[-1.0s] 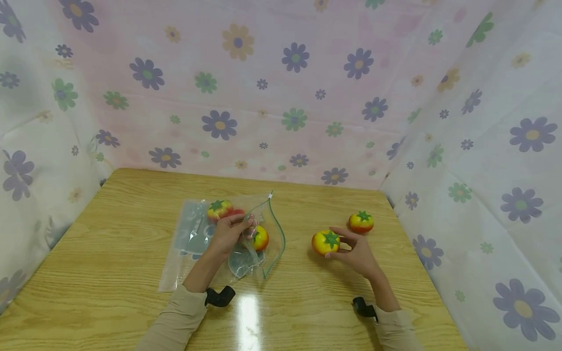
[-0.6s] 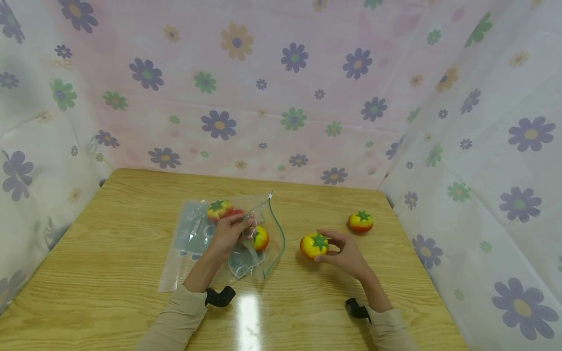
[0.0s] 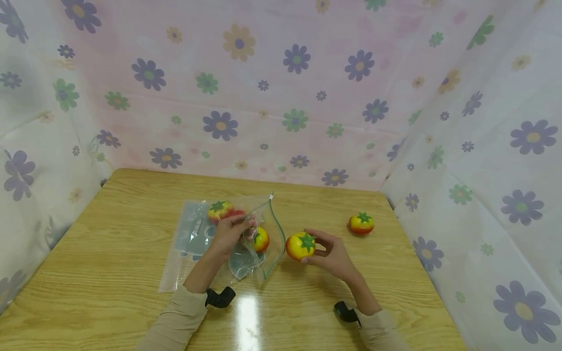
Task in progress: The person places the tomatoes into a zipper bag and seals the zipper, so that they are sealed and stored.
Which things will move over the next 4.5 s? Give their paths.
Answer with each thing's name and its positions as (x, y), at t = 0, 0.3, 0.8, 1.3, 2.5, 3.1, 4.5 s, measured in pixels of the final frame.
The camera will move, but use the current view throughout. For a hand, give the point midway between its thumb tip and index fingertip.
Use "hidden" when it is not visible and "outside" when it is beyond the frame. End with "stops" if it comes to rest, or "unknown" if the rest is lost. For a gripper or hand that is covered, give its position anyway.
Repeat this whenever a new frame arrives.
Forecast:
yellow-red toy tomato: (300, 246) (292, 247) (281, 249) (275, 246) (270, 243) (269, 242) (266, 239)
right hand: (308, 245) (301, 245) (289, 247) (283, 244) (277, 240) stops

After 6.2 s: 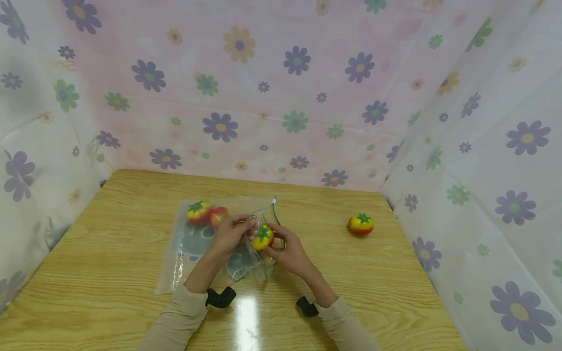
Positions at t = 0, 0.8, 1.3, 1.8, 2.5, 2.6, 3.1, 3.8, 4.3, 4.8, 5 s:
right hand: (269, 237) (267, 239) (265, 241) (272, 238) (291, 232) (294, 232) (310, 230) (338, 229) (359, 226) (377, 222) (375, 222)

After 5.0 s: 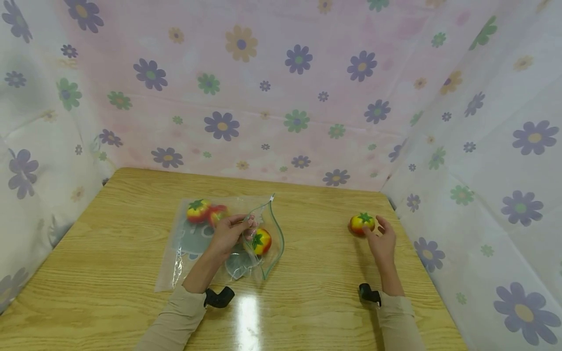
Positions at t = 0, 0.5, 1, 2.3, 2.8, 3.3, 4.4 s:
yellow-red toy tomato: (362, 224) (362, 225) (361, 224) (358, 221) (355, 221) (352, 218) (339, 221)
right hand: (377, 221) (374, 223) (372, 223) (367, 221) (363, 222) (360, 221) (347, 224)

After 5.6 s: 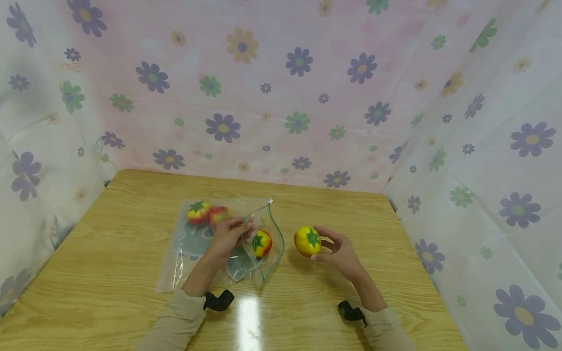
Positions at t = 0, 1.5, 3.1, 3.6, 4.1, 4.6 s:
yellow-red toy tomato: (307, 241) (278, 246) (266, 244) (258, 246) (255, 247) (253, 249)
right hand: (318, 243) (286, 247) (273, 247) (266, 247) stops

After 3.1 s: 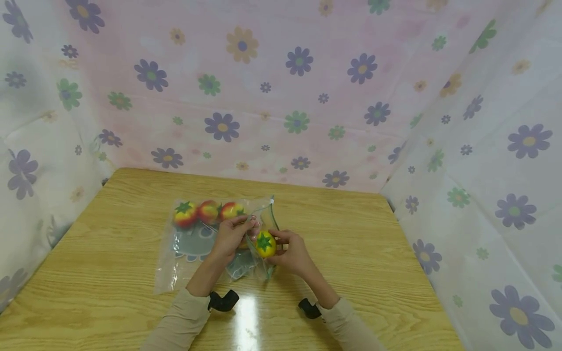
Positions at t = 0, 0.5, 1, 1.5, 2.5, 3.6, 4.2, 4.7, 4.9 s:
clear zipper bag with green seal: (219, 243) (218, 241) (218, 240) (218, 240) (218, 240) (221, 248) (245, 237) (252, 229) (254, 228)
yellow-red toy tomato: hidden hidden hidden hidden hidden (232, 252) (244, 250) (247, 238) (247, 238)
yellow-red toy tomato: (264, 244) (257, 246) (254, 247) (252, 248) (255, 248) (254, 260) (272, 248) (272, 244) (272, 243)
yellow-red toy tomato: (185, 214) (185, 214) (185, 214) (185, 214) (185, 214) (196, 208) (227, 203) (245, 200) (247, 200)
yellow-red toy tomato: (209, 213) (209, 213) (209, 213) (209, 213) (209, 213) (215, 215) (235, 213) (247, 215) (249, 214)
yellow-red toy tomato: (232, 213) (232, 213) (232, 213) (232, 213) (232, 213) (237, 218) (254, 218) (263, 218) (264, 218)
left hand: (259, 220) (260, 219) (260, 219) (259, 218) (258, 219) (262, 227) (262, 223) (268, 273) (266, 277)
right hand: (272, 246) (265, 247) (263, 246) (261, 247) (282, 229) (284, 219) (296, 203) (303, 196) (306, 195)

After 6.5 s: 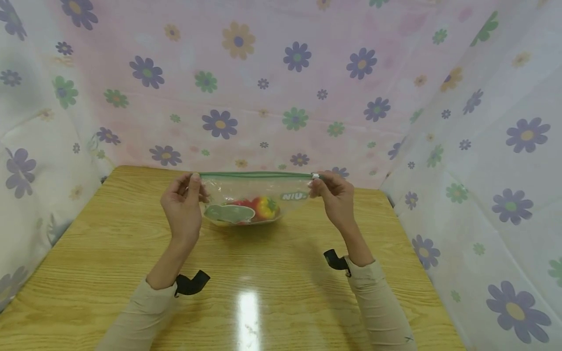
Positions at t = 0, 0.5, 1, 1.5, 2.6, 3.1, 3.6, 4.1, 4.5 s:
clear zipper bag with green seal: (253, 199) (253, 200) (254, 202) (255, 202) (254, 205) (250, 208) stops
yellow-red toy tomato: (267, 208) (270, 214) (269, 215) (271, 217) (271, 219) stops
left hand: (203, 176) (201, 170) (202, 172) (203, 174) (258, 175) (294, 179) (309, 182) (308, 181) (302, 182)

